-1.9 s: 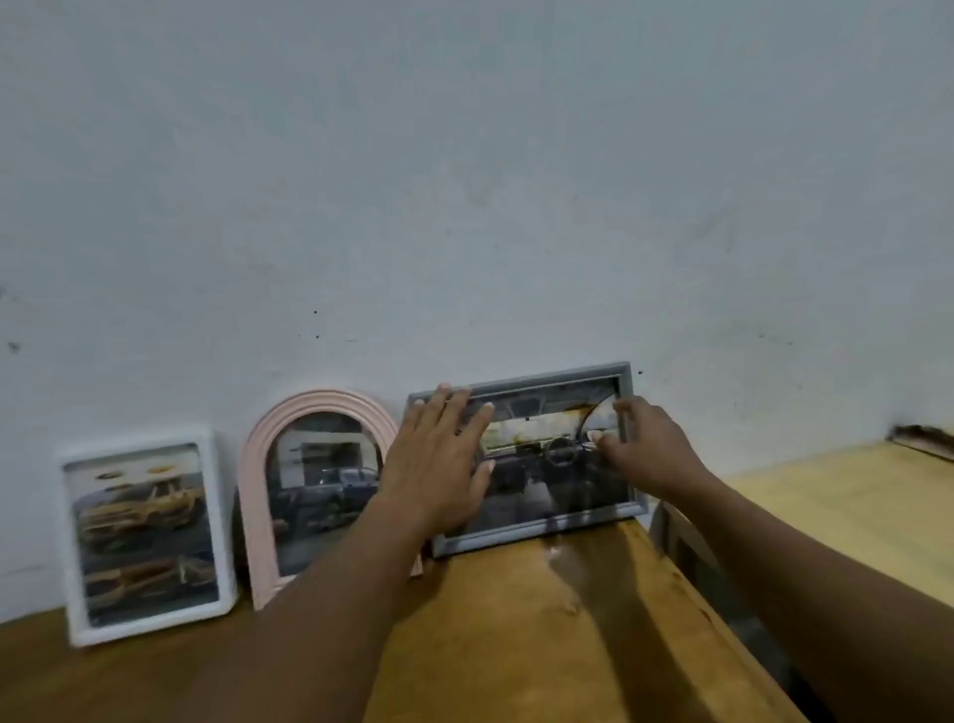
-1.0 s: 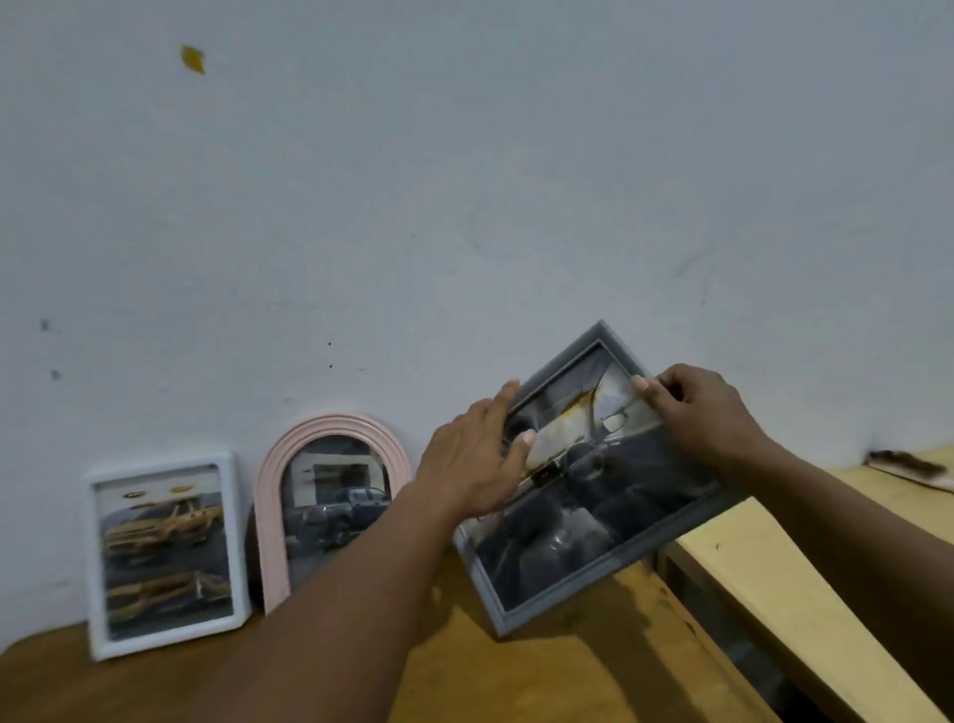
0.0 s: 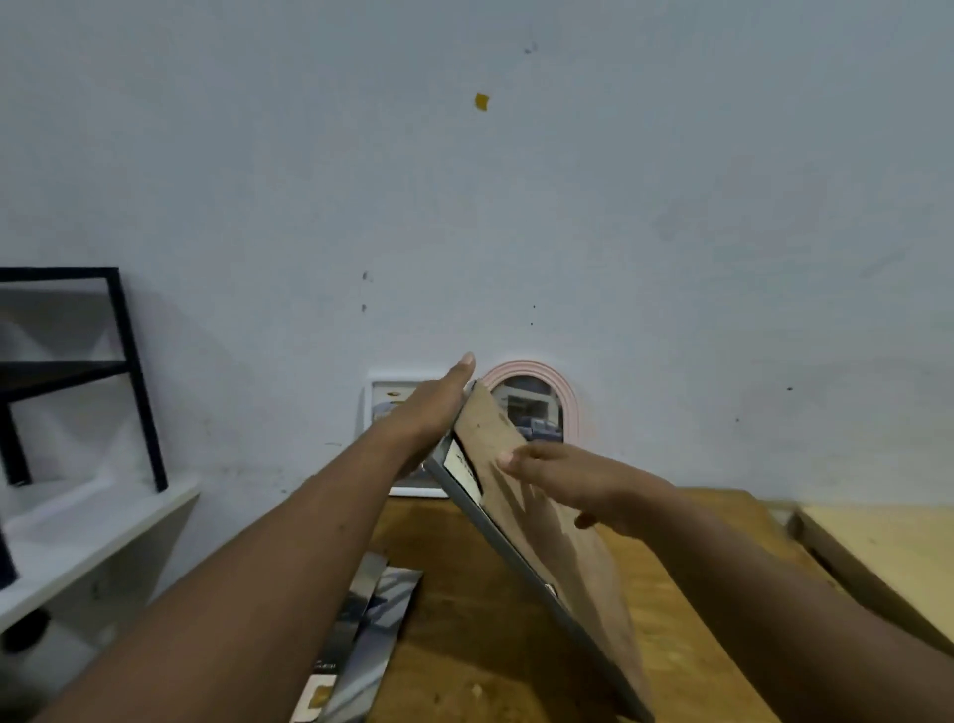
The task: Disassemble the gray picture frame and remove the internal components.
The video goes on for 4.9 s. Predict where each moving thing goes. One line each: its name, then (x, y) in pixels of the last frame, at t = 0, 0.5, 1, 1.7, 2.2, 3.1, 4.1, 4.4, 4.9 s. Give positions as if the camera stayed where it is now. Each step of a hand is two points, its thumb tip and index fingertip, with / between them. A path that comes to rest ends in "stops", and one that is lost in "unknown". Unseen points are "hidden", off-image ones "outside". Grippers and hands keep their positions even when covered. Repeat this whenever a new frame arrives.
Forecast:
gray picture frame: (525, 566) (554, 631) (564, 605) (568, 579) (565, 580) (589, 571) (603, 579) stops
brown cardboard backing board: (549, 537) (563, 609) (582, 595) (590, 585) (585, 588) (623, 553) (577, 503) (562, 601) (593, 713)
left hand: (477, 350)/(468, 390) (447, 515)/(443, 539) (460, 493)/(471, 517) (444, 492)/(472, 514) (438, 487)/(443, 497) (499, 575)/(473, 508) (470, 471)/(456, 430) (440, 566)/(431, 505) (463, 692)/(456, 641)
right hand: (497, 454)/(507, 452) (465, 637)/(496, 579) (462, 629)/(518, 565) (474, 582)/(505, 574) (461, 592)/(500, 592) (516, 525)/(513, 513) (649, 496)/(677, 477) (659, 601)/(673, 580) outside

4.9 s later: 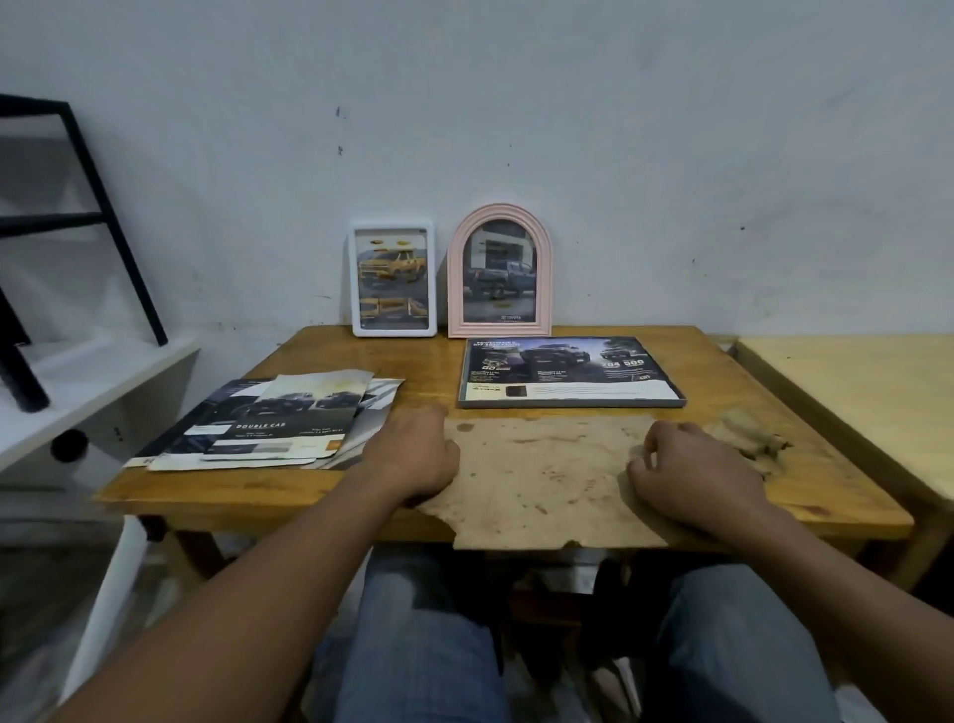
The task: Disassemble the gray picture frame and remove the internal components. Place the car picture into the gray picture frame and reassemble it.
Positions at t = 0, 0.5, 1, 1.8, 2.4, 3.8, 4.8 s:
brown cardboard backing board: (555, 482) (541, 546) stops
purple car flyer with white strip: (566, 370) (566, 358) (508, 362) (519, 340) (678, 355) (681, 365) (681, 365)
Hilux Travo car picture: (373, 410) (373, 410) (373, 410) (373, 410) (373, 410) (373, 410) (351, 442)
left hand: (452, 436)/(446, 411) (497, 377)/(481, 350) (444, 378)/(421, 363) (470, 357)/(444, 346) (669, 386)/(651, 389) (572, 348)/(566, 334) (325, 409)/(305, 385)
right hand: (631, 451)/(646, 449) (635, 376)/(663, 375) (563, 377)/(594, 378) (575, 331)/(583, 300) (751, 371)/(778, 345) (586, 357)/(589, 335) (349, 406)/(357, 366)

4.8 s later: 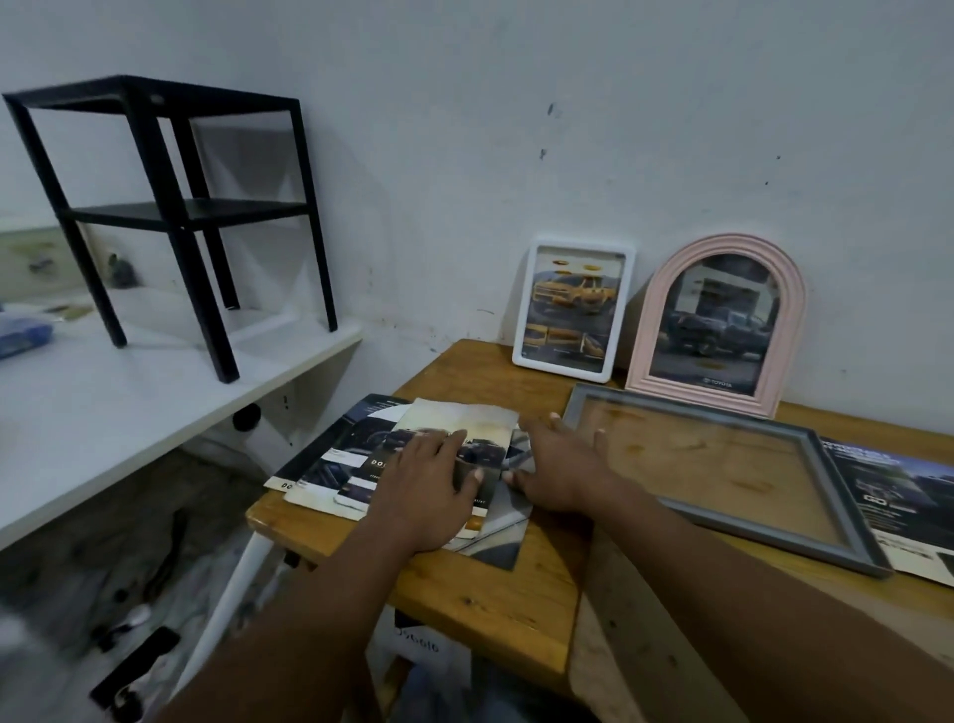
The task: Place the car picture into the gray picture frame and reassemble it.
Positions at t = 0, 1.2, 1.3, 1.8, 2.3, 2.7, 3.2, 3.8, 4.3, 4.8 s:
brown cardboard backing board: (656, 648) (656, 648) (656, 648) (656, 648) (656, 648) (656, 648) (656, 648) (712, 598) (714, 584) (663, 455)
Hilux Travo car picture: (499, 514) (711, 463) (712, 462) (691, 462) (687, 464) (684, 460) (699, 461) (567, 492) stops
left hand: (477, 466)/(459, 426) (619, 450)/(605, 410) (642, 457)/(628, 434) (617, 435)/(603, 428) (622, 433)/(595, 415) (618, 432)/(593, 423) (623, 431)/(598, 400) (672, 545)/(639, 481) (690, 573)/(686, 518) (654, 424)/(633, 380)
right hand: (505, 468)/(519, 416) (823, 440)/(821, 374) (825, 455)/(827, 400) (749, 462)/(755, 458) (752, 466)/(756, 460) (755, 462)/(761, 441) (864, 468)/(855, 455) outside outside (819, 447)/(821, 440)

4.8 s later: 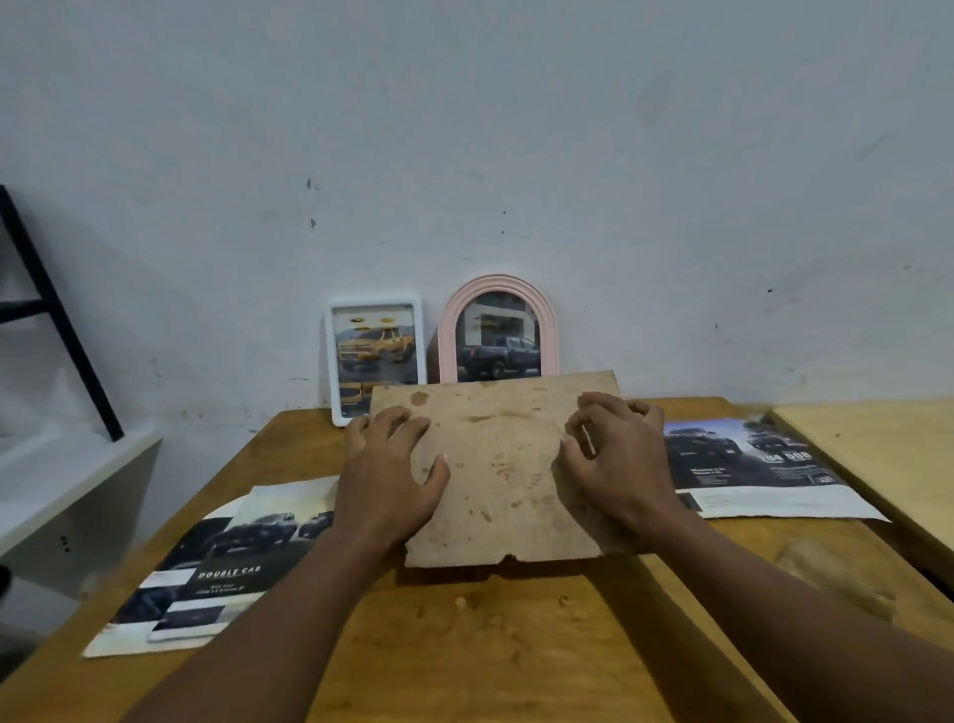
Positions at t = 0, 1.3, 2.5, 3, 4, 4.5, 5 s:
brown cardboard backing board: (504, 470) (497, 487) (501, 492) (505, 493) (504, 493) (510, 493) (515, 489)
left hand: (444, 457)/(425, 420) (453, 470)/(442, 450) (411, 431)/(409, 422) (457, 455)/(432, 436) (467, 459)/(435, 436) (470, 466)/(450, 435) (478, 465)/(459, 441)
right hand: (566, 440)/(567, 433) (549, 460)/(560, 448) (549, 437)/(559, 425) (547, 445)/(557, 439) (538, 457)/(535, 448) (538, 452)/(542, 444) (594, 447)/(605, 440)

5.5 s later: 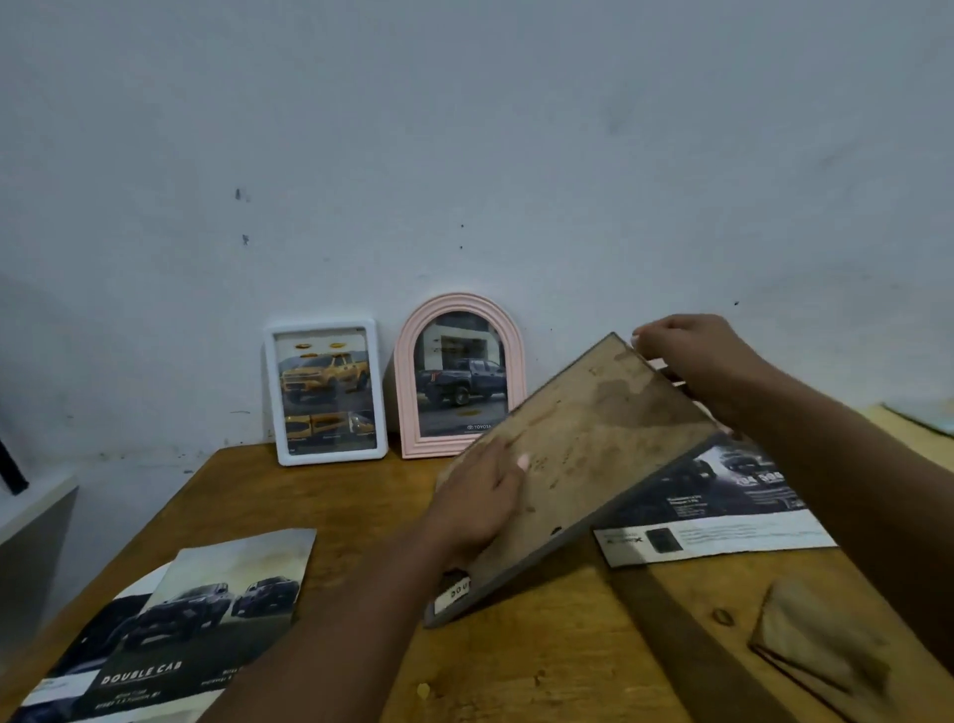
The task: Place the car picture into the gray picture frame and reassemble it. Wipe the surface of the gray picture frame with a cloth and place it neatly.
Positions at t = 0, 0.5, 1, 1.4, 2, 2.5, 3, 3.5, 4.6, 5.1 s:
gray picture frame: (574, 474) (506, 424) (454, 499) (457, 553) (467, 564) (467, 564) (467, 564) (466, 540) (472, 542) (473, 545)
Hilux Travo car picture: hidden hidden (449, 493) (454, 553) (470, 574) (470, 574) (470, 574) (467, 533) (464, 540) (455, 546)
tan cloth: (823, 648) (823, 648) (823, 648) (823, 648) (823, 648) (767, 620) (594, 510) (390, 519) (536, 496) (459, 517)
left hand: (529, 454)/(511, 429) (519, 223)/(494, 192) (381, 398)/(382, 369) (415, 560)/(383, 499) (560, 573)/(539, 499) (689, 616)/(658, 537) (477, 495)/(460, 449) (362, 505)/(345, 465) (372, 508)/(352, 480) (363, 503)/(342, 487)
right hand: (638, 338)/(628, 346) (514, 191)/(509, 225) (497, 470)/(511, 451) (535, 539)/(549, 513) (591, 530)/(592, 507) (768, 627)/(760, 595) (600, 489)/(587, 500) (387, 502)/(378, 512) (528, 492)/(529, 487) (476, 517)/(482, 504)

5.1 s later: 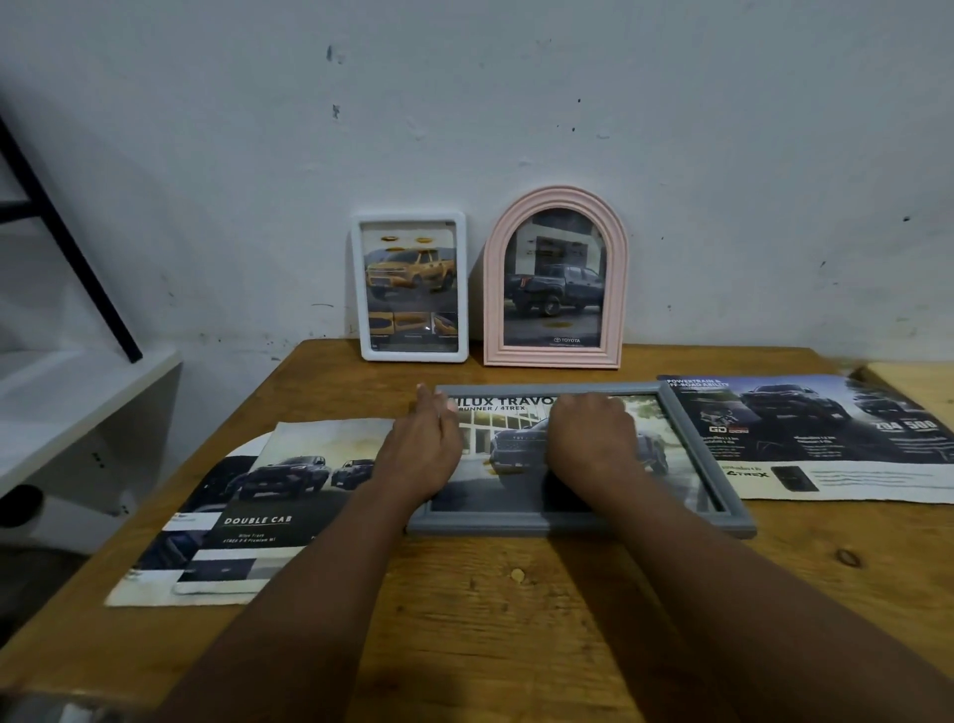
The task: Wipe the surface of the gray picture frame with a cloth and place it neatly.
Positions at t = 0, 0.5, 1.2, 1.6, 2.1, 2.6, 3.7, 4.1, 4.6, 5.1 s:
gray picture frame: (566, 453) (568, 455) (568, 459) (572, 461) (574, 462) (569, 461) (568, 459) (576, 460) (572, 463) (583, 468)
Hilux Travo car picture: (555, 450) (565, 453) (569, 459) (574, 462) (574, 462) (575, 463) (571, 460) (583, 460) (581, 462) (594, 473)
tan cloth: (539, 428) (449, 440) (649, 459) (573, 477) (466, 501) (644, 498) (509, 516) (713, 386) (700, 464) (563, 526)
left hand: (451, 401)/(427, 385) (429, 382)/(433, 384) (468, 415)/(447, 385) (463, 411)/(446, 388) (449, 404)/(442, 390) (463, 417)/(445, 390) (469, 418)/(453, 390) (535, 422)/(517, 383) (605, 459)/(587, 425) (540, 394)/(556, 394)
right hand: (565, 428)/(570, 417) (450, 455)/(452, 437) (651, 452)/(646, 438) (535, 473)/(545, 456) (477, 497)/(449, 495) (652, 501)/(627, 493) (523, 524)/(501, 510) (728, 378)/(718, 393) (710, 467)/(697, 462) (551, 561)/(555, 535)

